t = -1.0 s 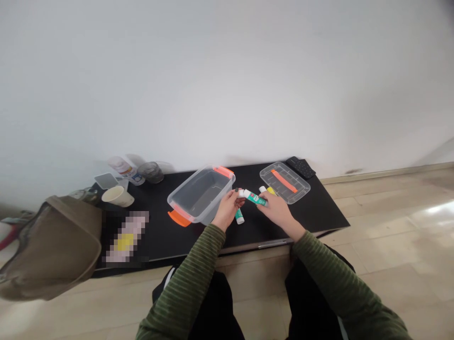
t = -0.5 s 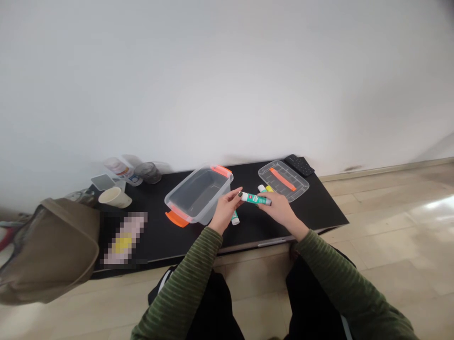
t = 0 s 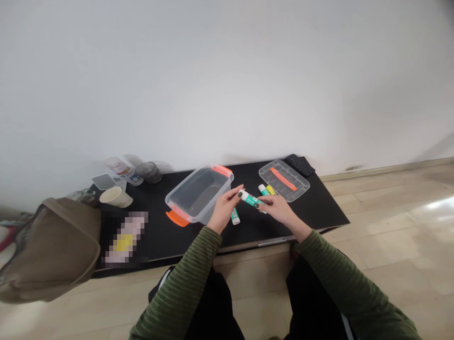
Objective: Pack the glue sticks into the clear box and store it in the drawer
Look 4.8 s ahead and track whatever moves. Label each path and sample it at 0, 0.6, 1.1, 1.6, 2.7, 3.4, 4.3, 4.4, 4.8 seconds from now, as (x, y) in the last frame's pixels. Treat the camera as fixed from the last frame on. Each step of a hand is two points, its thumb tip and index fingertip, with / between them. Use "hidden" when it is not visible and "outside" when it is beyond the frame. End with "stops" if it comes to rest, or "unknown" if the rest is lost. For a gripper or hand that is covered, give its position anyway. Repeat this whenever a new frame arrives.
clear plastic box with orange latches: (199, 195) (199, 195) (194, 199) (196, 211) (220, 209) (223, 208) (226, 206) stops
green and white glue stick: (252, 200) (245, 200) (239, 195) (223, 199) hidden (211, 226) stops
green and white glue stick: (264, 191) (264, 191) (264, 191) (264, 191) (264, 191) (265, 196) (265, 172) (242, 179) (216, 210)
left hand: (242, 194)/(243, 186) (215, 189)/(214, 179) (168, 203)/(162, 195) (166, 219)/(162, 208) (191, 216)/(189, 201) (191, 213)/(189, 201) (195, 209)/(192, 198) stops
right hand: (256, 206)/(254, 203) (248, 201)/(246, 204) (242, 196)/(241, 202) (225, 207)/(226, 204) unknown

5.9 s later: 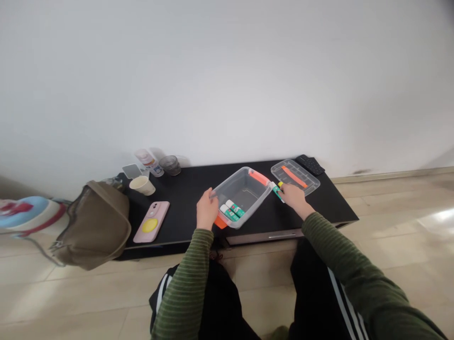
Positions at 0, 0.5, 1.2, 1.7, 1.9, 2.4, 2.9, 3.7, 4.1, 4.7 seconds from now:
clear plastic box with orange latches: (240, 197) (240, 197) (242, 197) (242, 197) (242, 198) (243, 198) (248, 200) (266, 201) stops
green and white glue stick: (277, 192) (275, 190) (236, 189) (259, 200) (268, 204) stops
yellow glue stick: (282, 186) (282, 186) (282, 186) (282, 186) (282, 186) (283, 186) (289, 168) (268, 202) (281, 202) (281, 202)
left hand: (215, 198)/(212, 188) (215, 198)/(213, 188) (215, 198)/(213, 188) (216, 197)/(214, 187) (217, 197)/(215, 187) (217, 197)/(215, 186) (221, 197)/(223, 183) (239, 192)/(242, 180) (240, 191)/(243, 180) (240, 190)/(239, 187)
right hand: (280, 191)/(280, 192) (277, 198)/(282, 195) (241, 197)/(246, 196) unknown

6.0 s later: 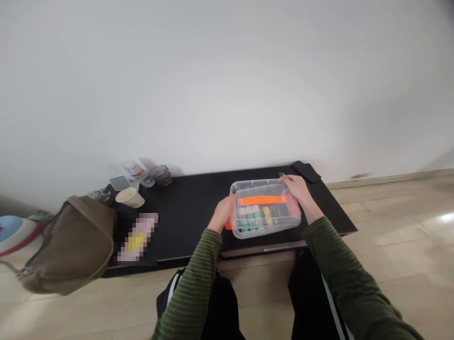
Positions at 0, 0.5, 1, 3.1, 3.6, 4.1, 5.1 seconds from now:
clear plastic box with orange latches: (264, 212) (266, 215) (265, 215) (266, 216) (262, 222) (258, 226) (269, 261)
clear lid with orange handle: (265, 202) (265, 208) (264, 208) (264, 208) (261, 213) (257, 218) (270, 251)
pale drawer with metal handle: (276, 248) (276, 248) (276, 248) (276, 248) (279, 248) (283, 262) (294, 327)
right hand: (280, 175)/(279, 183) (278, 179)/(278, 188) (285, 190)/(284, 194) (286, 247)/(287, 250) (275, 245)/(279, 248) (279, 265)/(282, 269) (315, 251)/(308, 235)

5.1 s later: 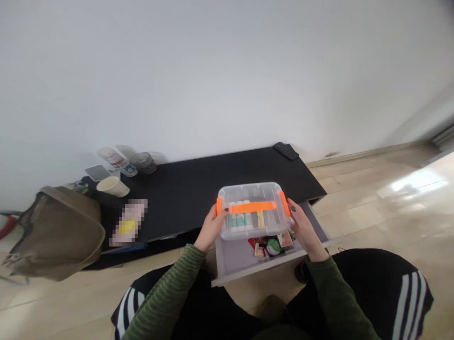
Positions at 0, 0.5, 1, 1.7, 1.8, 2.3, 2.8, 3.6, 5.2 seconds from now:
clear plastic box with orange latches: (253, 213) (258, 250) (249, 243) (245, 240) (245, 240) (245, 240) hidden hidden hidden
clear lid with orange handle: (253, 207) (256, 244) (248, 238) (244, 235) (244, 235) (244, 235) hidden hidden hidden
pale drawer with metal handle: (275, 263) (275, 263) (275, 263) (271, 261) (271, 263) (271, 252) (266, 223) (265, 218) (265, 218)
left hand: (226, 209)/(227, 205) (235, 247)/(232, 241) (234, 244)/(234, 236) (256, 267)/(259, 268) (261, 278)/(261, 284) (255, 265)/(258, 275) (244, 239)/(247, 231) (230, 228)/(229, 201) (242, 236)/(238, 218)
right hand: (291, 209)/(287, 200) (281, 239)/(282, 224) (268, 237)/(266, 225) (268, 269)/(273, 278) (269, 277)/(275, 286) (265, 258)/(269, 271) (258, 228)/(257, 231) (283, 241)/(269, 214) (287, 204)/(283, 204)

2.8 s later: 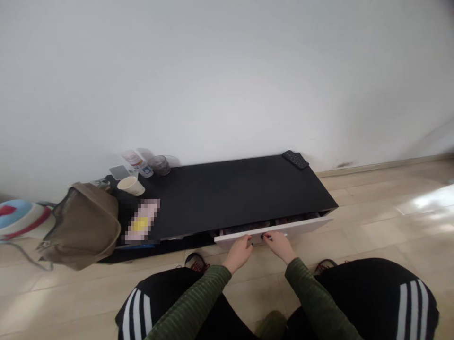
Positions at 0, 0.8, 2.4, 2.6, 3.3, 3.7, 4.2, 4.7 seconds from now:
left hand: (250, 246)/(253, 239) (236, 234)/(237, 207) (248, 243)/(245, 225) (247, 243)/(244, 225) (237, 141)/(230, 125) (229, 153)/(244, 138) (251, 227)/(249, 210) (250, 239)/(249, 220)
right hand: (265, 237)/(263, 240) (290, 253)/(277, 223) (296, 214)/(291, 214) (292, 193)/(289, 203) (310, 152)/(305, 129) (299, 151)/(275, 135) (268, 230)/(269, 233) (270, 224)/(275, 226)

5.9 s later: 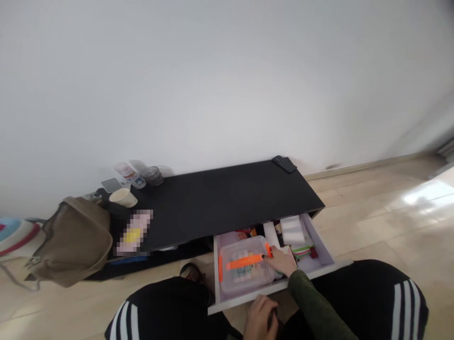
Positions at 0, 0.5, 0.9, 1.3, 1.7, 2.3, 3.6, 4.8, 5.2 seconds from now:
clear plastic box with orange latches: (245, 265) (288, 254) (275, 237) (243, 205) (241, 198) (240, 198) (226, 191) (237, 194) (213, 191)
clear lid with orange handle: (245, 261) (286, 249) (274, 232) (241, 199) (240, 190) (239, 192) (265, 172) (262, 167) (262, 167)
green and white glue stick: hidden hidden hidden hidden hidden hidden (222, 195) hidden (240, 184)
green and white glue stick: hidden hidden hidden hidden hidden hidden (235, 191) hidden (245, 178)
pale drawer with metal handle: (275, 287) (263, 280) (260, 228) stops
left hand: (271, 315)/(279, 308) (263, 294)/(272, 283) (235, 226)/(243, 227) (218, 197)/(219, 198) (215, 188)/(216, 193) (214, 188)/(216, 193) (201, 186)/(200, 188) (216, 198)/(211, 193) (189, 192)/(189, 196)
right hand: (265, 258)/(267, 254) (302, 245)/(305, 238) (300, 224)/(301, 218) (264, 192)/(265, 193) (261, 185)/(261, 188) (256, 182)/(256, 174) (277, 186)/(268, 180) unknown

